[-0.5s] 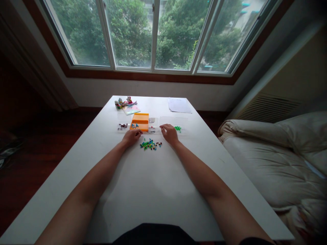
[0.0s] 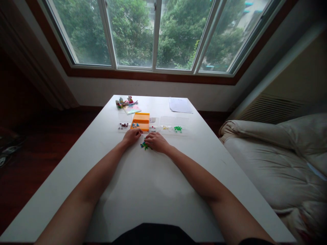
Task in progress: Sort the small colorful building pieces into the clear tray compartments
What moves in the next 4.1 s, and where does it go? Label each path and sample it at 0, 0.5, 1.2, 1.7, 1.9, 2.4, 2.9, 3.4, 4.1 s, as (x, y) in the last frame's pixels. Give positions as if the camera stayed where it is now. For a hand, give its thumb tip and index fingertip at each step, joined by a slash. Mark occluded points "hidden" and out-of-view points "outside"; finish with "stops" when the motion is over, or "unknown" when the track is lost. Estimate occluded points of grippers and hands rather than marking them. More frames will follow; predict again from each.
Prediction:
left hand: (141, 133)/(142, 133) (142, 134)/(142, 134) (144, 142)/(144, 141) (145, 139)/(145, 138) stops
right hand: (146, 143)/(144, 142) (146, 142)/(145, 142) (178, 123)/(176, 125) (169, 128)/(168, 129) (169, 128)/(169, 129) (169, 128)/(169, 129) (169, 127)/(168, 128) (186, 122)/(182, 124) (173, 124)/(172, 128)

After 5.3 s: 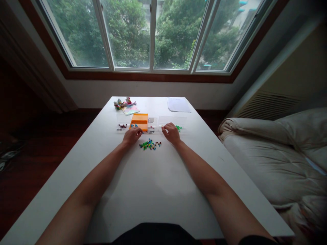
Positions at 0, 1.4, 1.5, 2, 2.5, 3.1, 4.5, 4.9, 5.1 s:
left hand: (141, 133)/(142, 133) (145, 137)/(147, 137) (146, 137)/(148, 137) (148, 135)/(149, 135) (138, 128)/(138, 128) (132, 127)/(131, 127) (129, 126)/(128, 125) (123, 126)/(123, 125) (124, 126)/(124, 125)
right hand: (163, 128)/(164, 132) (158, 139)/(157, 140) (156, 138)/(156, 138) (151, 136)/(152, 135) (153, 134)/(152, 132) (156, 133)/(154, 133) (154, 137)/(153, 138) (150, 138)/(151, 139) (150, 139)/(150, 139)

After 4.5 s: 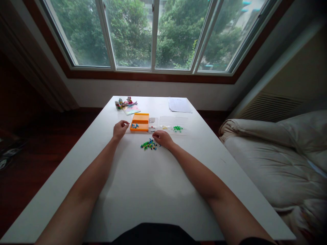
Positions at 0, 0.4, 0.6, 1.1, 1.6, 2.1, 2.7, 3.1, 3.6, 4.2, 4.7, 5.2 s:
left hand: (130, 125)/(129, 125) (124, 125)/(124, 125) (125, 126)/(125, 125) (143, 131)/(144, 131) (148, 134)/(148, 134) (146, 132)/(146, 132) (133, 125)/(133, 126) (136, 130)/(136, 129) (136, 130)/(136, 130) (142, 146)/(138, 145) (141, 145)/(141, 144) (138, 142)/(140, 142)
right hand: (155, 137)/(153, 138) (151, 138)/(152, 138) (151, 139)/(151, 139) (152, 136)/(151, 136) (151, 134)/(151, 132) (151, 134)/(151, 131) (150, 137)/(149, 137) (147, 143)/(146, 144) (148, 143)/(147, 144) (158, 134)/(156, 134) (159, 136)/(158, 137) (147, 149)/(145, 139)

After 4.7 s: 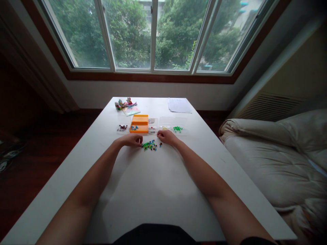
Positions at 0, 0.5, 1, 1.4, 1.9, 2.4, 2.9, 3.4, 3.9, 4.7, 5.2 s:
pile of small colorful building pieces: (150, 146) (150, 146) (144, 143) (144, 141) (150, 141) stops
left hand: (141, 146)/(141, 145) (138, 142)/(140, 142) (137, 136)/(138, 137) (137, 136)/(138, 136) (136, 126)/(136, 126) (145, 144)/(145, 135) (148, 142)/(146, 135) (141, 139)/(144, 136) (140, 139)/(143, 139) (141, 139)/(143, 139) (147, 138)/(147, 137)
right hand: (159, 137)/(158, 138) (147, 149)/(145, 140) (141, 148)/(143, 140) (144, 142)/(145, 137) (157, 146)/(156, 138) (153, 146)/(154, 137) (153, 142)/(154, 136) (159, 138)/(155, 139) (162, 138)/(160, 138) (180, 123)/(179, 123) (155, 136)/(154, 135)

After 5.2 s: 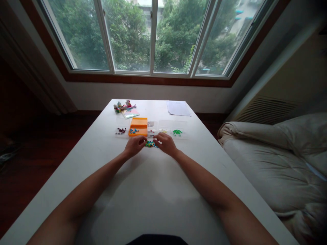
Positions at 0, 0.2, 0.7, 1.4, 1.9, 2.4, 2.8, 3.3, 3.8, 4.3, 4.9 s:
left hand: (146, 142)/(147, 142) (148, 143)/(148, 143) (143, 141)/(143, 142) (141, 146)/(141, 144) (143, 152)/(142, 150) (142, 148)/(142, 148) (129, 129)/(128, 130) (133, 134)/(135, 134) (143, 144)/(149, 141) (142, 141)/(145, 141) (136, 137)/(137, 137)
right hand: (154, 140)/(154, 139) (151, 144)/(151, 143) (165, 133)/(165, 134) (177, 129)/(176, 129) (171, 131)/(170, 131) (170, 132)/(168, 132) (167, 133)/(165, 133) (156, 141)/(155, 143) (158, 143)/(155, 142) (155, 142)/(156, 142) (155, 139)/(155, 139)

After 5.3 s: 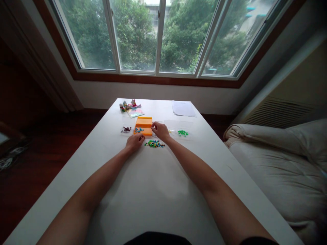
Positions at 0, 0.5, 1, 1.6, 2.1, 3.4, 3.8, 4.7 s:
left hand: (143, 138)/(144, 138) (143, 138)/(144, 138) (143, 138)/(144, 138) (145, 142)/(148, 142) (145, 143)/(148, 142) (145, 141)/(148, 141) (146, 143)/(147, 143) (135, 131)/(135, 130)
right hand: (152, 128)/(152, 128) (149, 140)/(148, 139) (146, 145)/(146, 145) (174, 127)/(174, 127) (184, 127)/(183, 127) (166, 132)/(166, 133) (157, 138)/(157, 139) (159, 137)/(159, 138)

